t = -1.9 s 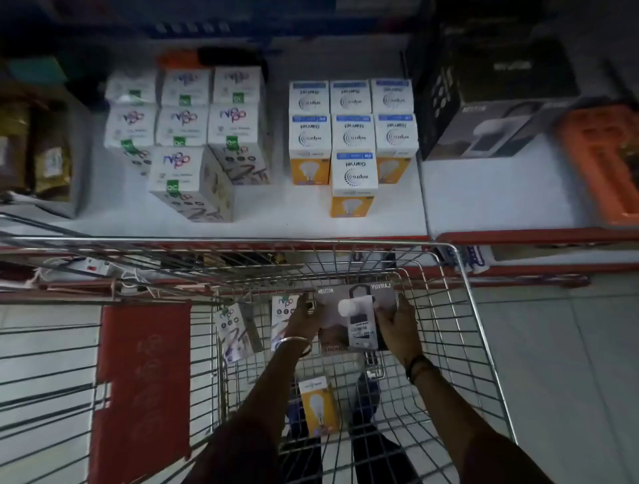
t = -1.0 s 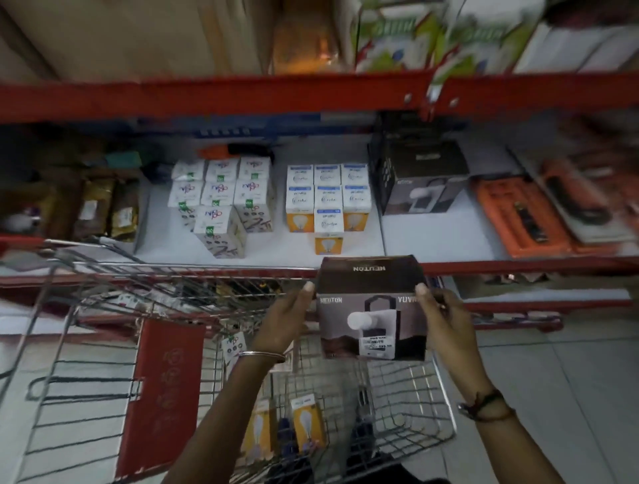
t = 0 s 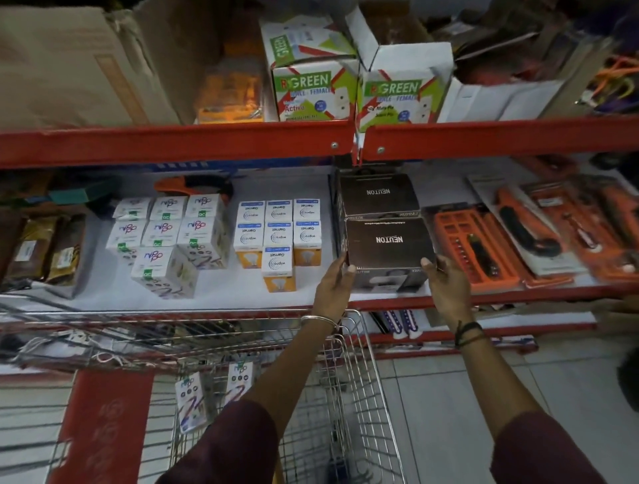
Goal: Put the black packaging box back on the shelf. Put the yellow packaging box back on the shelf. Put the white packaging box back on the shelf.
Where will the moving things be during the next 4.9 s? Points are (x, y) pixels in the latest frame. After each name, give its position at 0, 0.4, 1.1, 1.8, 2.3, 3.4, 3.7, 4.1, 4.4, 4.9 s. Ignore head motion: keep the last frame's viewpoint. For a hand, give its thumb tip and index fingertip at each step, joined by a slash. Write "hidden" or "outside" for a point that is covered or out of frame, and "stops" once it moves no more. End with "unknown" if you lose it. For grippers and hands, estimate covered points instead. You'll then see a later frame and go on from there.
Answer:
yellow and white bulb box: outside outside outside outside (196, 473) (247, 275) (243, 276) (249, 275) stops
yellow and white bulb box: (261, 474) (261, 474) (261, 479) (256, 468) (260, 444) (310, 273) (309, 275) (316, 275) stops
white Nippo box: (193, 401) (193, 401) (193, 401) (193, 401) (193, 401) (193, 401) (193, 401) (193, 401) (196, 396) (195, 422)
white Nippo box: (239, 382) (239, 382) (239, 382) (239, 382) (239, 382) (239, 382) (239, 382) (239, 382) (236, 389) (232, 421)
left hand: (355, 266)/(349, 253) (269, 365)/(273, 350) (216, 475)/(214, 441) outside/(213, 433) (190, 483)/(202, 441) (225, 291)/(237, 262) (229, 296)/(227, 271) (185, 399)/(180, 369) (198, 416)/(189, 366) (194, 433)/(192, 395)
right hand: (422, 261)/(429, 256) (339, 348)/(343, 335) (253, 473)/(263, 430) (259, 469)/(258, 441) (258, 454)/(258, 414) (316, 288)/(305, 249) (308, 288)/(310, 251) (230, 372)/(239, 351) (224, 405)/(241, 352) (226, 441)/(237, 394)

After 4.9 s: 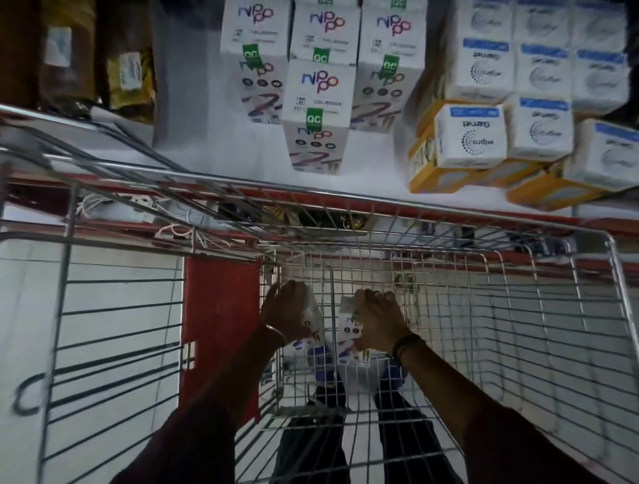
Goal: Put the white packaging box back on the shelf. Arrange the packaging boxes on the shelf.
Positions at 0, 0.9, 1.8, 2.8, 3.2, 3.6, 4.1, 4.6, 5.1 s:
yellow and white bulb box: (459, 148) (459, 148) (459, 148) (459, 148) (459, 148) (475, 144) (455, 150) (454, 145) (453, 140)
yellow and white bulb box: (584, 165) (584, 165) (584, 165) (584, 165) (584, 165) (577, 161) (548, 160) (546, 150) (591, 141)
white Nippo box: (308, 321) (238, 186) (257, 115) (260, 115) (254, 107) stops
white Nippo box: (350, 327) (458, 166) (378, 120) (383, 118) stops
left hand: (310, 334)/(302, 293) (238, 229)/(223, 96) (223, 143)/(254, 65) (245, 81)/(242, 107) (248, 60)/(206, 55) (463, 165)/(504, 90) (440, 158)/(485, 89) (443, 158)/(510, 69) (499, 177)/(548, 76)
right hand: (351, 349)/(357, 300) (438, 220)/(488, 55) (376, 158)/(391, 65) (395, 96)/(407, 113) (453, 73)/(473, 76) (564, 202)/(628, 122) (577, 205)/(603, 128) (554, 186)/(596, 102) (559, 160)/(604, 73)

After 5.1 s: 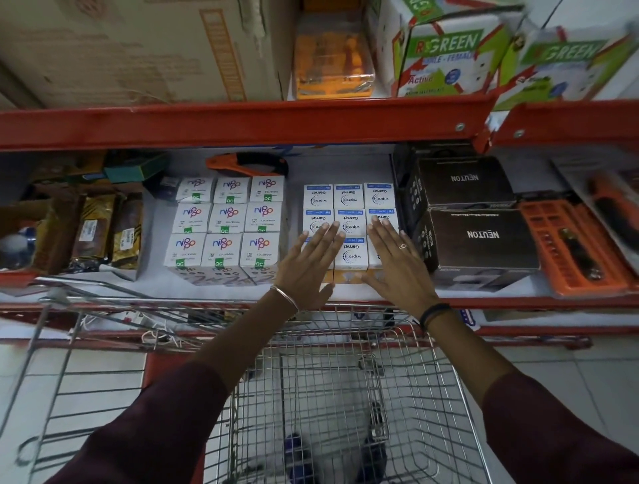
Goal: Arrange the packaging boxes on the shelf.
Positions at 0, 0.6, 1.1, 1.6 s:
black Neuton box: (479, 247) (479, 247) (466, 244) (474, 253)
left hand: (334, 282)/(338, 231) (372, 269)/(368, 224) (466, 250)/(452, 219) (476, 265)/(459, 231)
right hand: (354, 272)/(371, 225) (395, 257)/(399, 220) (487, 239)/(493, 218) (495, 249)/(503, 225)

